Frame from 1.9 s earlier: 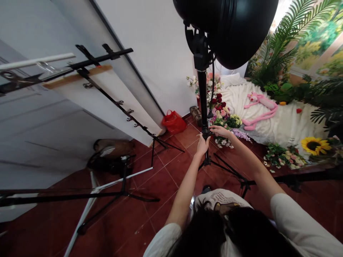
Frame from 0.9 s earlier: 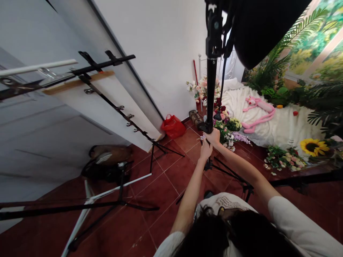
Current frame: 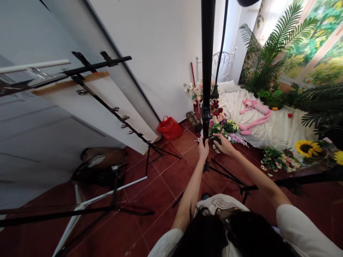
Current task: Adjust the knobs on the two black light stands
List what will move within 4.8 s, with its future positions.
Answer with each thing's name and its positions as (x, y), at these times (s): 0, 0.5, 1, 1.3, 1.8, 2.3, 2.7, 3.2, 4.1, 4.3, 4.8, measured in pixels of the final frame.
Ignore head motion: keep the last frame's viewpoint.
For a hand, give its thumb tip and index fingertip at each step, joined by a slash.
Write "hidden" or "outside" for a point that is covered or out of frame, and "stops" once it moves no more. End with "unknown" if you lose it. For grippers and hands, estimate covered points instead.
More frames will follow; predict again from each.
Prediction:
black light stand with red-striped LED head: (297, 182) (297, 182) (297, 182) (297, 182) (297, 182) (297, 182) (297, 182) (297, 182) (334, 171) stops
left hand: (206, 138)/(206, 135) (207, 138)/(205, 136) (206, 139)/(206, 137) (206, 139)/(206, 137) (207, 139)/(206, 136) (207, 139)/(206, 136) (207, 139)/(207, 137) (207, 146)/(204, 142) (299, 175)/(298, 177) (302, 176)/(298, 181) (301, 176)/(297, 180)
right hand: (213, 141)/(212, 134) (212, 140)/(210, 134) (207, 133)/(211, 133) (207, 133)/(208, 134) (210, 135)/(207, 138) (210, 132)/(210, 138) (208, 130)/(213, 138) (228, 160)/(231, 163) (285, 190)/(278, 189) (291, 191)/(286, 188) (295, 187)/(295, 197)

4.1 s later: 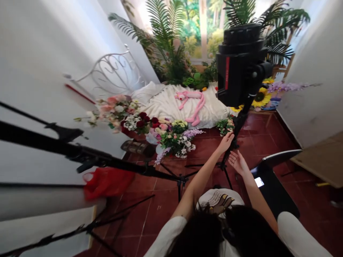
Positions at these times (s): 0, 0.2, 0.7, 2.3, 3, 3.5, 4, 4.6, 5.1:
black light stand with red-striped LED head: (241, 120) (241, 120) (241, 120) (238, 128) (239, 128) (238, 128) (237, 131) stops
right hand: (234, 149)/(231, 152) (237, 147)/(234, 148) (236, 144)/(240, 150) (229, 130)/(234, 127) (229, 129)/(234, 126) (229, 131)/(234, 125) (233, 147)/(241, 151) (236, 148)/(242, 151) (231, 145)/(239, 152)

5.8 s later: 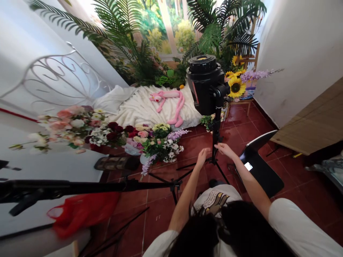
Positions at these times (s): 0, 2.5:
black light stand with dome reflector lamp: (46, 189) (50, 182)
black light stand with red-striped LED head: (217, 125) (214, 133)
right hand: (214, 145)/(221, 150) (114, 179)/(127, 179)

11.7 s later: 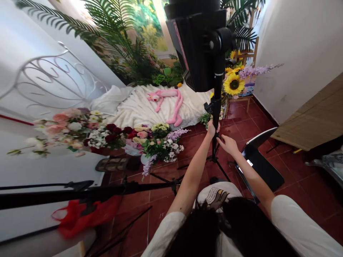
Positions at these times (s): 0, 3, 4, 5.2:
black light stand with dome reflector lamp: (102, 192) (77, 187) (66, 197) (70, 180)
black light stand with red-striped LED head: (216, 111) (204, 142) stops
left hand: (212, 114)/(217, 126) (133, 181)/(129, 181) unknown
right hand: (217, 138)/(221, 143) (117, 182)/(123, 176) (85, 204)/(86, 190) (129, 180)/(121, 177)

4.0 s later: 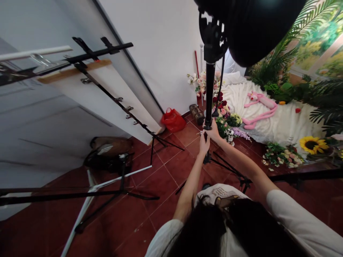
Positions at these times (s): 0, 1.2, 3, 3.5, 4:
black light stand with dome reflector lamp: (208, 116) (209, 109) (209, 109) (208, 108) (198, 112)
right hand: (200, 124)/(204, 118) (214, 133)/(212, 128) (209, 121)/(213, 128) (227, 146)/(226, 146) (272, 181)/(270, 180)

